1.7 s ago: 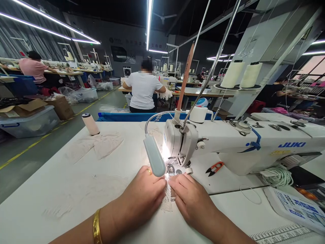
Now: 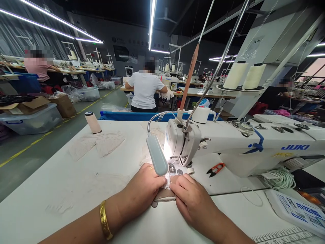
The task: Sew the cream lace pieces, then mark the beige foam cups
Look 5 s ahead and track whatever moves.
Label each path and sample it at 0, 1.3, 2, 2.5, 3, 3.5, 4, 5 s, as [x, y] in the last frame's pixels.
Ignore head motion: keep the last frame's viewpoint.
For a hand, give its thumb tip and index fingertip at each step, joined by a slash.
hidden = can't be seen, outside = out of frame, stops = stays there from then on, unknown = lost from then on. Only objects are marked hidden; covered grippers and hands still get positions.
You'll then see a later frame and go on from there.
cream lace piece: [167, 180] [167, 178] [166, 175] [164, 172] [146, 163] stops
cream lace piece: [93, 189] [93, 189] [93, 189] [93, 189] [93, 189] [91, 200] [83, 187] outside
left hand: [156, 183]/[157, 192] [162, 180]/[161, 190] [162, 179]/[160, 191] [162, 175]/[164, 182] [132, 152]/[137, 150] [113, 203]/[111, 210] [57, 160]/[59, 165] [164, 226]/[151, 211]
right hand: [181, 194]/[174, 199] [182, 189]/[173, 194] [181, 187]/[168, 184] [181, 176]/[174, 169] [180, 184]/[175, 178] [154, 203]/[147, 211] [129, 203]/[120, 210] [170, 231]/[182, 230]

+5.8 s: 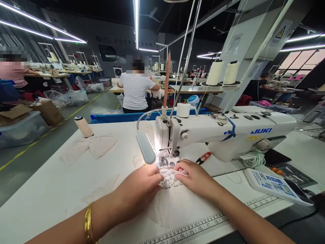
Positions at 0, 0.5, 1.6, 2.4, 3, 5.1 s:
cream lace piece: [165, 193] [156, 196] [154, 197] [152, 195] [154, 196] [158, 179]
left hand: [154, 184]/[159, 187] [163, 170]/[154, 184] [158, 177]/[161, 184] [153, 175]/[156, 172] [153, 175]/[154, 183] [156, 180]/[155, 190]
right hand: [178, 174]/[177, 174] [172, 179]/[168, 175] [167, 214]/[168, 221] [168, 196]/[164, 194] [165, 183]/[159, 180] [171, 180]/[165, 185]

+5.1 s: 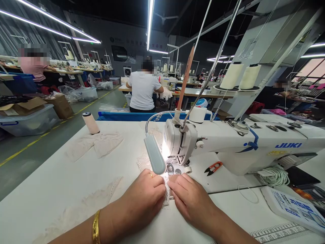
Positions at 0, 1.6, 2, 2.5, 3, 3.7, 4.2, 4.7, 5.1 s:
cream lace piece: [166, 190] [166, 184] [166, 182] [166, 179] [166, 179] [167, 179] [166, 178] [165, 175] [165, 172]
left hand: [162, 188]/[160, 199] [163, 187]/[162, 199] [162, 184]/[162, 196] [159, 183]/[162, 193] [163, 181]/[166, 192] [165, 184]/[167, 192] [160, 187]/[162, 196] [158, 184]/[163, 188] [161, 174]/[160, 186]
right hand: [177, 190]/[171, 195] [179, 195]/[168, 199] [179, 195]/[170, 199] [180, 193]/[174, 200] [179, 193]/[172, 199] [178, 192]/[172, 199] [179, 192]/[172, 199] [177, 186]/[168, 186] [179, 178]/[170, 172]

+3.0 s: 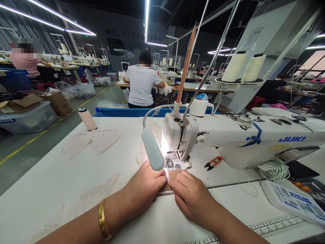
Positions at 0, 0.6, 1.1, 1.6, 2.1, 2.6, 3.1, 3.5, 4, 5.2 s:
cream lace piece: [166, 174] [166, 174] [165, 173] [164, 170] [164, 168] [162, 168] [149, 147] [141, 155] stops
cream lace piece: [84, 201] [84, 201] [84, 201] [84, 201] [84, 201] [84, 201] [84, 201] [67, 228] outside [160, 231]
left hand: [162, 177]/[165, 188] [164, 179]/[166, 187] [159, 183]/[161, 191] [157, 179]/[162, 184] [160, 169]/[160, 181] [160, 164]/[161, 171] [147, 135]/[149, 131] [87, 219]/[88, 209] [65, 239]/[69, 237] [154, 190]/[156, 199]
right hand: [178, 188]/[172, 194] [178, 187]/[171, 194] [178, 187]/[171, 194] [176, 181]/[168, 181] [178, 173]/[170, 168] [179, 175]/[172, 169] [177, 183]/[171, 175] [162, 199]/[153, 199] [101, 222]/[104, 232] [163, 189]/[164, 191]

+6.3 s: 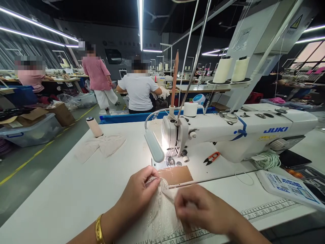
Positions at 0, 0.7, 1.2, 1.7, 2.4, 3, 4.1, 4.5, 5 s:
cream lace piece: [160, 211] [183, 224] [168, 186] [154, 195] [153, 197] [157, 192] stops
left hand: [158, 179]/[157, 184] [162, 199]/[152, 203] [154, 173]/[145, 175] [163, 161]/[158, 175] [162, 175]/[161, 169] [158, 172]/[165, 178] [156, 176]/[156, 174] [156, 176]/[160, 170] [158, 173]/[160, 170]
right hand: [175, 204]/[181, 213] [194, 188]/[201, 195] [184, 163]/[184, 163] [177, 183]/[171, 178] [175, 213]/[172, 218] [172, 212]/[164, 215] [169, 185]/[162, 181] [169, 184]/[164, 184] [173, 194]/[168, 192]

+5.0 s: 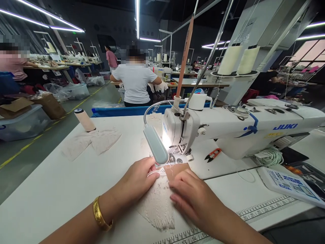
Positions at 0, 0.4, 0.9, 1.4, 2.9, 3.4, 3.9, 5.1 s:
cream lace piece: [157, 200] [157, 197] [157, 196] [155, 199] [156, 200] [158, 200] [159, 202] [162, 193]
left hand: [157, 172]/[159, 169] [158, 169]/[157, 176] [162, 169]/[163, 181] [152, 171]/[154, 170] [148, 174]/[160, 176] [153, 174]/[151, 185] [161, 176]/[157, 185] [164, 172]/[161, 174]
right hand: [174, 195]/[169, 194] [173, 211]/[172, 218] [166, 213]/[166, 220] [170, 187]/[162, 185] [168, 183]/[164, 183] [170, 196]/[163, 191] [173, 216]/[173, 228] [172, 192]/[171, 196]

